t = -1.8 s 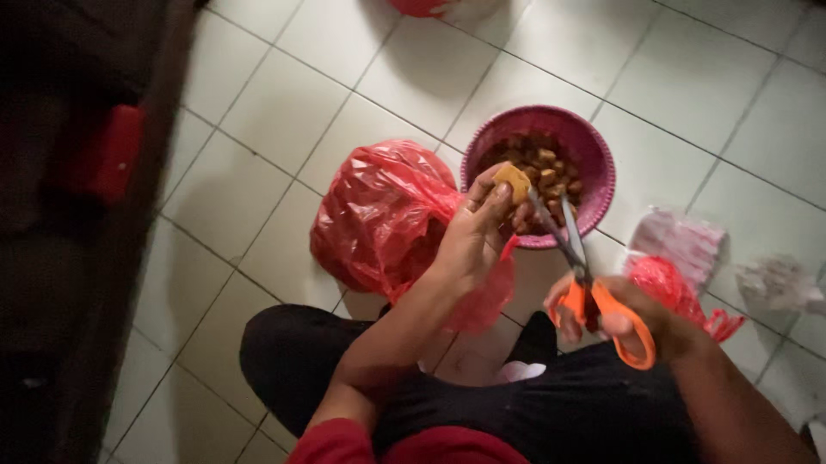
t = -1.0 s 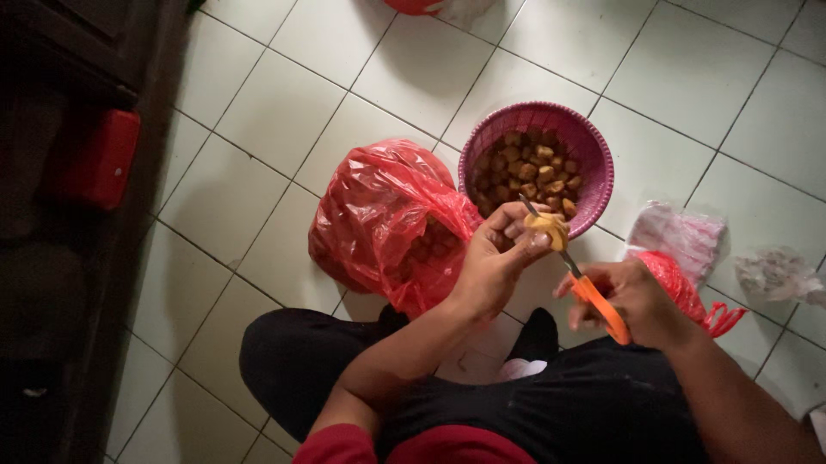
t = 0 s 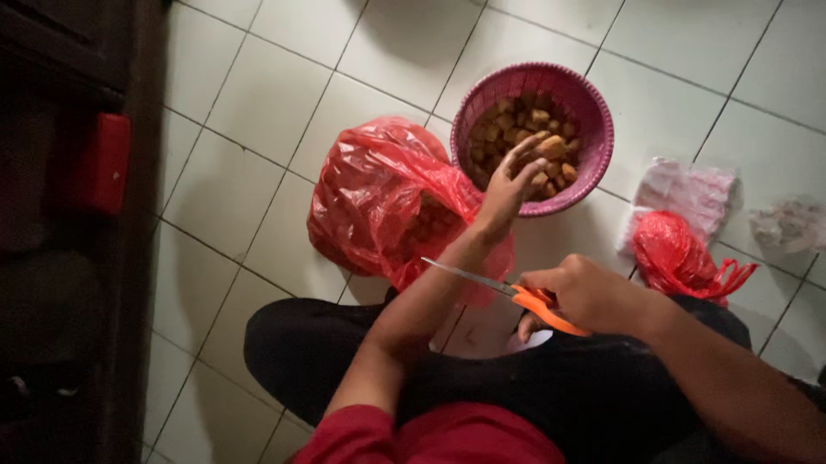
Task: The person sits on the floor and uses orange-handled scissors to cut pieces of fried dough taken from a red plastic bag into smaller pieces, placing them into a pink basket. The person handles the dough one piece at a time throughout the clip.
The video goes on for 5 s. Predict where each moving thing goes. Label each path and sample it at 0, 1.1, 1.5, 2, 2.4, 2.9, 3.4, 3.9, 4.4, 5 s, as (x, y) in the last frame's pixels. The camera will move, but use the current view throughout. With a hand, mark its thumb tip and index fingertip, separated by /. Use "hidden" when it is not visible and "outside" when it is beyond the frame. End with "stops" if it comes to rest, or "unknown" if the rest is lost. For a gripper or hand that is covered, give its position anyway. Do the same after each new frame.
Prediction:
orange-handled scissors: (512, 291) (507, 283) (513, 285) (562, 237) (549, 254) (558, 248) (567, 224) (575, 217) (552, 247) (563, 254)
fried dough piece: hidden hidden hidden (477, 157) (471, 162) (521, 212) hidden hidden hidden hidden
fried dough piece: hidden hidden hidden hidden (458, 212) (508, 219) (553, 225) (506, 163) (472, 155) (516, 206)
left hand: (535, 168)/(533, 146) (441, 247)/(427, 233) (460, 243)/(447, 222) (474, 168)/(497, 167) (458, 164)/(497, 172) (516, 223)/(528, 228) (542, 202)/(565, 193) (499, 171)/(506, 169) (464, 163)/(474, 174) (519, 223)/(519, 215)
right hand: (524, 317)/(526, 303) (522, 311)/(535, 293) (526, 317)/(542, 299) (579, 276)/(538, 271) (583, 285)/(528, 289) (578, 283)/(546, 279) (557, 247)/(567, 227) (587, 256)/(550, 252) (582, 274)/(533, 279) (570, 287)/(551, 291)

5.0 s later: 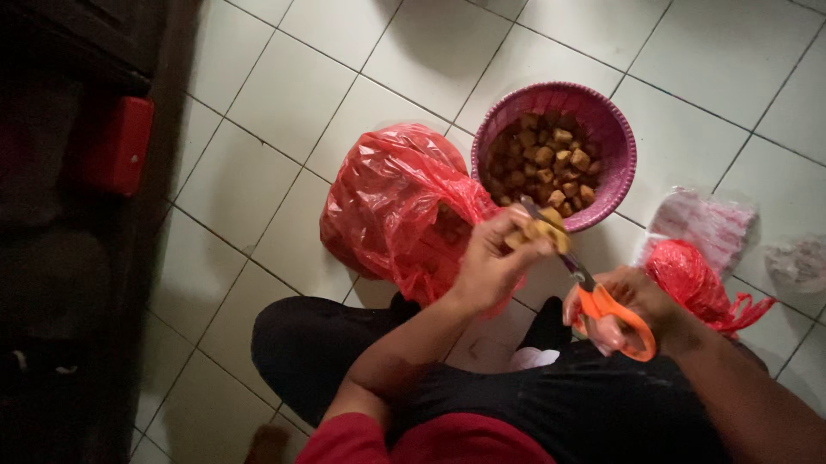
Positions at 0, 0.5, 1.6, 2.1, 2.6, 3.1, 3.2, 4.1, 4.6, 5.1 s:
orange-handled scissors: (587, 282) (638, 236) (577, 271) (689, 230) (651, 208) (632, 189) (630, 188) (580, 245) (587, 241) (591, 244)
fried dough piece: (547, 229) (548, 185) hidden hidden hidden hidden hidden hidden hidden hidden
fried dough piece: (515, 238) (539, 235) (524, 215) (545, 181) hidden hidden hidden hidden hidden hidden
fried dough piece: hidden hidden hidden hidden hidden hidden hidden (512, 143) (541, 190) hidden
left hand: (549, 248)/(548, 239) (544, 217)/(552, 198) (519, 220)/(512, 179) (541, 194)/(541, 182) (464, 234)/(456, 221) (473, 264)/(489, 260) (469, 274)/(489, 261) (495, 140)/(518, 116) (531, 188)/(537, 183) (572, 225)/(584, 199)
right hand: (594, 317)/(571, 319) (631, 280)/(603, 280) (578, 309)/(569, 305) (679, 275)/(640, 268) (637, 245)/(616, 243) (621, 220)/(597, 227) (621, 222)/(596, 227) (621, 283)/(548, 277) (584, 286)/(574, 275) (583, 274)/(581, 262)

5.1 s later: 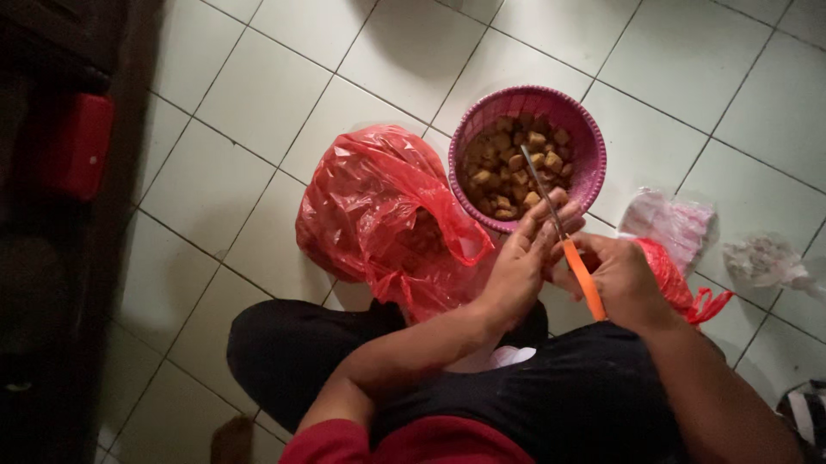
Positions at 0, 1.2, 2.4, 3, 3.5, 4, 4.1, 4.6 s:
orange-handled scissors: (565, 240) (552, 266) (625, 218) (624, 214) (623, 207) (633, 223) (631, 225) (605, 226)
fried dough piece: hidden (472, 163) (511, 170) hidden hidden hidden hidden hidden
left hand: (547, 221)/(558, 196) (460, 172)/(473, 166) (503, 183)/(505, 171) (427, 246)/(422, 243) (433, 256)/(429, 248) (435, 266)/(435, 256) (435, 273)/(436, 265) (531, 238)/(543, 216)
right hand: (558, 269)/(556, 258) (597, 302)/(528, 299) (608, 258)/(588, 254) (615, 256)/(588, 252) (611, 248)/(587, 247) (617, 261)/(595, 260) (616, 264)/(594, 262) (569, 259)/(577, 252)

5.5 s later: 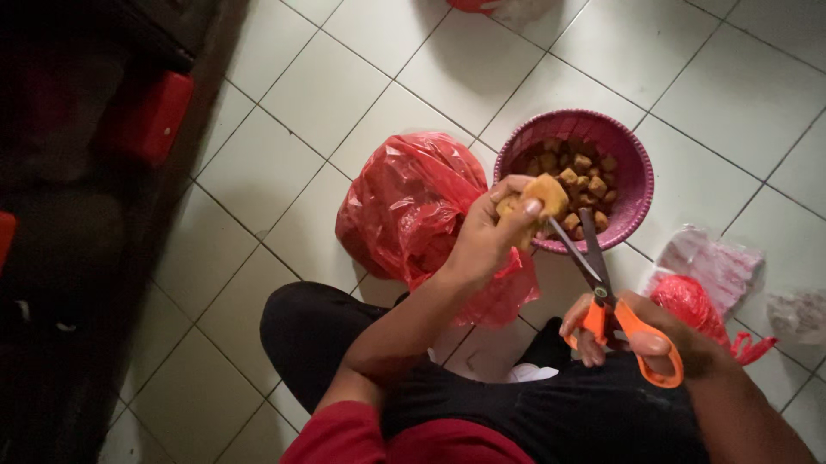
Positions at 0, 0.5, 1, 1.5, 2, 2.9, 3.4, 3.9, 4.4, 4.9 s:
orange-handled scissors: (603, 295) (697, 235) (628, 248) (588, 281) (588, 284) (596, 284) (591, 292) (630, 271) (657, 265) (634, 250)
fried dough piece: (546, 195) (594, 192) hidden hidden hidden hidden hidden hidden hidden hidden
fried dough piece: (511, 208) (578, 240) (583, 252) (523, 173) (551, 212) hidden hidden hidden hidden hidden
fried dough piece: hidden hidden hidden (518, 202) (526, 194) (539, 180) (553, 222) (541, 197) hidden hidden
left hand: (543, 208)/(553, 197) (585, 209)/(607, 213) (597, 253)/(600, 237) (514, 174)/(536, 169) (548, 215)/(558, 226) (533, 186)/(545, 168) (550, 226)/(546, 221) (543, 207)/(544, 194) (475, 273)/(467, 272) (470, 283)/(462, 281)
right hand: (666, 336)/(573, 327) (669, 277)/(649, 273) (603, 277)/(610, 264) (621, 309)/(557, 308) (606, 326)/(568, 307) (636, 323)/(562, 313) (630, 337)/(560, 317) (623, 325)/(607, 309) (648, 313)/(623, 297) (623, 292)/(607, 285)

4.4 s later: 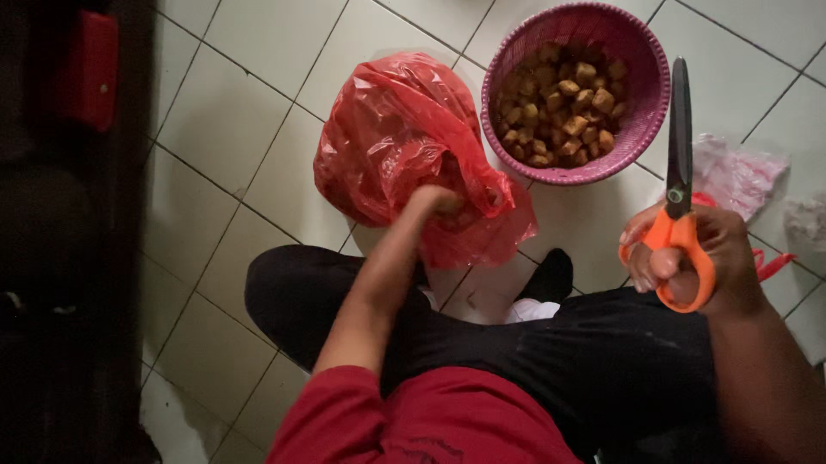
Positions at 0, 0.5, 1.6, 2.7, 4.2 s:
orange-handled scissors: (676, 201) (649, 183) (658, 203) (609, 237) (597, 234)
fried dough piece: hidden hidden hidden (515, 188) (521, 115)
left hand: (469, 210)/(461, 210) (466, 222)/(457, 220) (458, 232)/(448, 229) (555, 195)/(553, 189) (514, 133)/(536, 106)
right hand: (663, 261)/(633, 239) (634, 235)/(614, 225) (643, 256)/(622, 244) (636, 275)/(607, 271) (648, 282)/(563, 264)

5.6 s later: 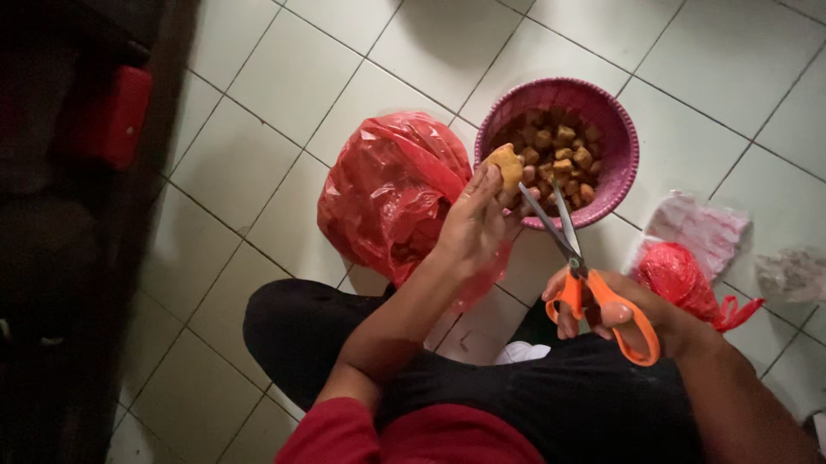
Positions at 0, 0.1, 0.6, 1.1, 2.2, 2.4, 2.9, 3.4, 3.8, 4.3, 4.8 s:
orange-handled scissors: (578, 267) (576, 270) (580, 270) (579, 267) (544, 297) (537, 296) (522, 288) (526, 301) (564, 264) (613, 227) (580, 271)
fried dough piece: (503, 168) (503, 167) (545, 219) (541, 216) hidden hidden hidden hidden hidden hidden hidden
fried dough piece: hidden hidden hidden hidden hidden hidden hidden hidden hidden (587, 236) (516, 174)
fried dough piece: hidden hidden hidden hidden hidden hidden hidden hidden (514, 216) (550, 238) (487, 190)
left hand: (494, 168)/(511, 149) (491, 171)/(508, 150) (548, 229)/(546, 198) (539, 225)/(544, 197) (468, 238)/(460, 238) (452, 242)/(449, 246) (432, 255)/(426, 252) (476, 256)/(478, 245) (526, 235)/(531, 219) (573, 236)/(583, 224) (504, 183)/(520, 175)
right hand: (618, 311)/(551, 297) (620, 314)/(549, 299) (582, 312)/(559, 297) (577, 297)/(565, 289) (545, 331)/(546, 311) (542, 330)/(542, 308) (525, 331)/(541, 304) (531, 334)/(553, 315) (546, 296)/(560, 281) (582, 266)/(582, 250) (608, 301)/(552, 306)

